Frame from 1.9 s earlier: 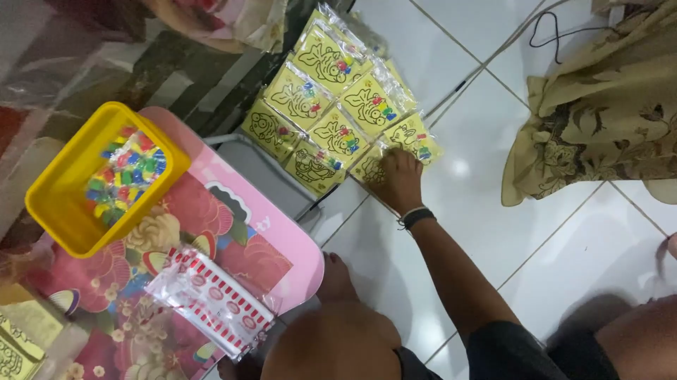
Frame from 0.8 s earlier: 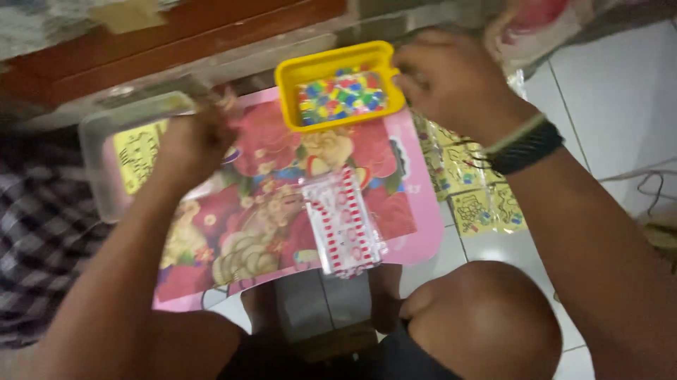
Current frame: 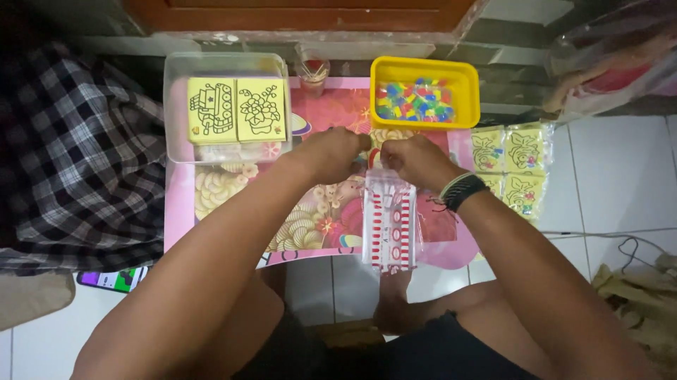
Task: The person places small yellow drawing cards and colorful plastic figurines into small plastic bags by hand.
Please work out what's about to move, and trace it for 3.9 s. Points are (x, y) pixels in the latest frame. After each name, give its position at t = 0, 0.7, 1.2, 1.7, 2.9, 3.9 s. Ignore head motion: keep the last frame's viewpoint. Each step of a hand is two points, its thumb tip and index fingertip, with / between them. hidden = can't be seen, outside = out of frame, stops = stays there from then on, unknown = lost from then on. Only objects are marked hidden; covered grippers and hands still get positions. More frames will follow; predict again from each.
yellow card with grape drawing: (260, 110) (260, 110) (260, 110) (260, 110) (259, 90) (301, 43)
small clear plastic bag: (379, 179) (391, 141) (311, 82) (237, 122) hidden (171, 50)
left hand: (356, 167)/(361, 152) (381, 156)/(392, 139) (286, 104)/(285, 91) (231, 130)/(213, 55) (154, 116)/(175, 84) (170, 89)/(147, 41)
right hand: (391, 163)/(388, 163) (405, 128)/(405, 119) (343, 105)/(333, 97) (241, 81)/(247, 117) (264, 117)/(259, 93) (310, 61)/(307, 27)

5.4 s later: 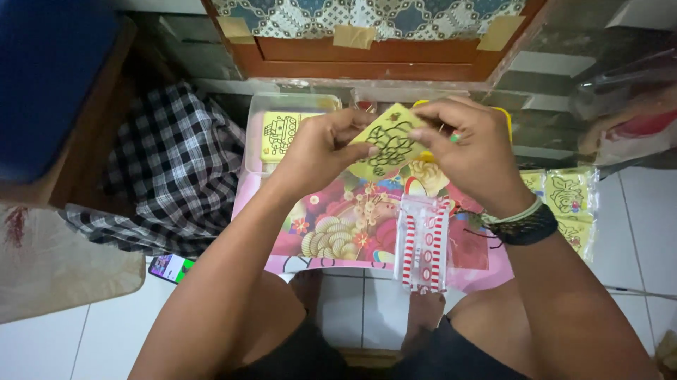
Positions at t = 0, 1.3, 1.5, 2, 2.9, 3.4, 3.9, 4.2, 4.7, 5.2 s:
yellow card with grape drawing: (387, 141) (368, 108) (364, 116) (358, 119) (371, 126) (384, 143) (388, 133) (382, 138) (353, 127) (294, 107)
small clear plastic bag: (376, 148) (384, 103) (382, 105) (374, 109) (386, 119) (396, 139) (399, 125) (392, 130) (365, 119) (307, 99)
small packet of colorful pieces: hidden hidden hidden hidden (467, 87) (415, 135) (381, 132) (373, 148) (340, 135) (282, 120)
left hand: (372, 152)/(376, 121) (352, 133)/(346, 113) (350, 138)/(341, 126) (344, 143)/(338, 130) (348, 144)/(347, 131) (362, 162)/(363, 143) (374, 154)/(373, 135) (368, 143)/(369, 141) (335, 126)/(337, 109) (278, 113)/(277, 94)
right hand: (411, 134)/(413, 115) (445, 106)/(441, 101) (462, 116)/(461, 112) (457, 161)/(462, 156) (479, 93)/(483, 79) (429, 130)/(433, 118) (427, 102)/(409, 94) (392, 134)/(393, 136) (409, 118)/(414, 117) (382, 121)/(378, 124)

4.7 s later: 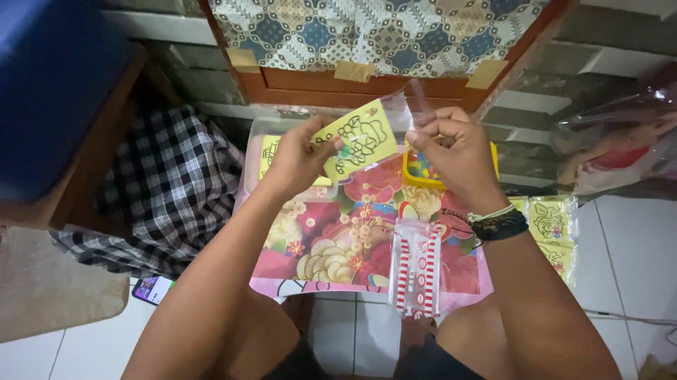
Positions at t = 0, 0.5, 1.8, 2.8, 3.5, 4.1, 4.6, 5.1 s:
yellow card with grape drawing: (354, 141) (296, 120) (306, 118) (356, 131) (389, 148) (380, 134) (389, 131) (386, 166)
small clear plastic bag: (367, 135) (310, 113) (320, 112) (374, 125) (403, 144) (397, 126) (404, 116) (387, 151)
small packet of colorful pieces: (342, 149) (285, 132) (294, 129) (342, 139) (379, 158) (368, 148) (382, 152) (377, 183)
thin wooden stick: hidden hidden hidden (433, 107) (424, 126) hidden hidden hidden
left hand: (337, 140)/(339, 124) (281, 126)/(280, 107) (291, 125)/(294, 104) (337, 131)/(340, 112) (378, 152)/(381, 132) (372, 148)/(359, 132) (381, 148)/(369, 136) (388, 133)/(387, 140)
right hand: (410, 136)/(415, 135) (380, 135)/(375, 138) (361, 118)/(366, 114) (463, 100)/(468, 95) (406, 144)/(415, 134) (450, 135)/(453, 136) (443, 123)/(460, 99) (420, 139)/(419, 139)

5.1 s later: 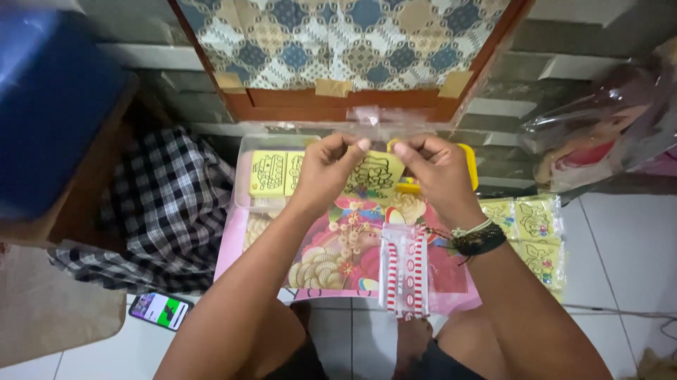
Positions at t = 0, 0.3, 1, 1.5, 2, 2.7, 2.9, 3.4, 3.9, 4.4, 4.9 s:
yellow card with grape drawing: (370, 175) (371, 170) (383, 159) (378, 168) (447, 174) (530, 303) (509, 307) (507, 302) (482, 302) (475, 304) (497, 309)
small clear plastic bag: (370, 161) (373, 153) (386, 145) (378, 166) (447, 174) (530, 303) (509, 307) (507, 302) (482, 302) (475, 304) (497, 309)
small packet of colorful pieces: (363, 192) (364, 188) (377, 179) (413, 188) (446, 197) (529, 318) hidden hidden hidden hidden hidden
left hand: (370, 145)/(369, 151) (361, 130)/(361, 154) (383, 148)/(387, 124) (367, 159)/(374, 146) (431, 157)/(428, 150) (507, 254)/(512, 254) (505, 263)/(506, 264) (509, 263)/(507, 263) (511, 267)/(509, 265) (515, 268)/(510, 268) (520, 265)/(529, 264)
right hand: (400, 149)/(399, 149) (400, 148)/(423, 111) (410, 145)/(414, 123) (409, 164)/(407, 152) (474, 165)/(477, 156) (542, 300)/(544, 297) (522, 307)/(521, 300) (512, 302)/(520, 298) (488, 296)/(491, 298) (459, 313)/(477, 303) (508, 305)/(504, 296)

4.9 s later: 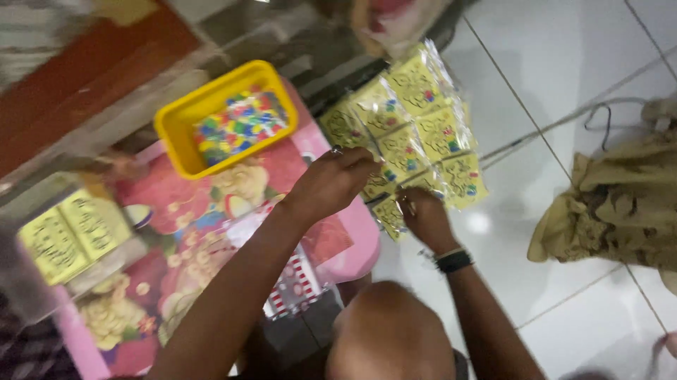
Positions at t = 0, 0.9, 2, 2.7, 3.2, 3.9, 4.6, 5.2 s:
small clear plastic bag: hidden (268, 223) (83, 238) outside (26, 241) (76, 236) (18, 228) (97, 253)
red-and-white pack of plastic bags: (279, 266) (279, 266) (279, 266) (279, 266) (279, 266) (279, 266) (279, 266) (287, 212)
wooden toothpick: hidden hidden (91, 227) hidden hidden (52, 245) outside outside
left hand: (363, 178)/(370, 172) (99, 284)/(105, 268) (111, 248)/(111, 213) outside (13, 237)/outside (73, 248)/(62, 237) outside outside
right hand: (402, 204)/(396, 196) (265, 219)/(256, 207) (56, 244)/(40, 239) outside/(21, 236) (29, 241)/(36, 224) (99, 231)/(100, 234) (62, 228)/(50, 226) (98, 256)/(89, 247)

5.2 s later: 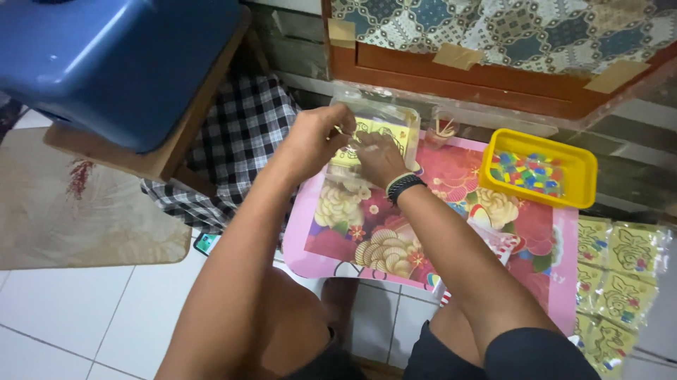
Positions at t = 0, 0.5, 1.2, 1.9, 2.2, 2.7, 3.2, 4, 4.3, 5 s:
small clear plastic bag: (358, 160) (354, 166) (411, 169) (508, 173) (518, 181) (512, 185) (496, 173) (527, 135) (501, 127) (503, 133)
yellow card with tank drawing: (349, 142) (354, 140) (550, 136) (575, 167) (569, 171) (514, 183) (483, 185) (505, 139) (482, 133) (482, 138)
red-and-white pack of plastic bags: (484, 251) (486, 251) (480, 277) stops
wooden toothpick: (341, 130) (343, 127) (405, 136) (499, 170) (501, 166) hidden hidden hidden hidden (434, 134)
left hand: (348, 141)/(350, 132) (351, 136)/(353, 128) (412, 148)/(417, 136) (499, 181)/(513, 167) (504, 180)/(534, 148) (510, 185)/(531, 145) (505, 164)/(514, 123) (487, 139)/(491, 125) (461, 134)/(466, 117) (462, 137)/(472, 120)
right hand: (357, 163)/(358, 153) (358, 159)/(359, 161) (591, 146)/(617, 109) (630, 160)/(641, 145) (617, 162)/(626, 145) (542, 168)/(553, 154) (515, 184)/(521, 161) (571, 158)/(567, 154) (527, 190)/(534, 179) (666, 146)/(674, 131)

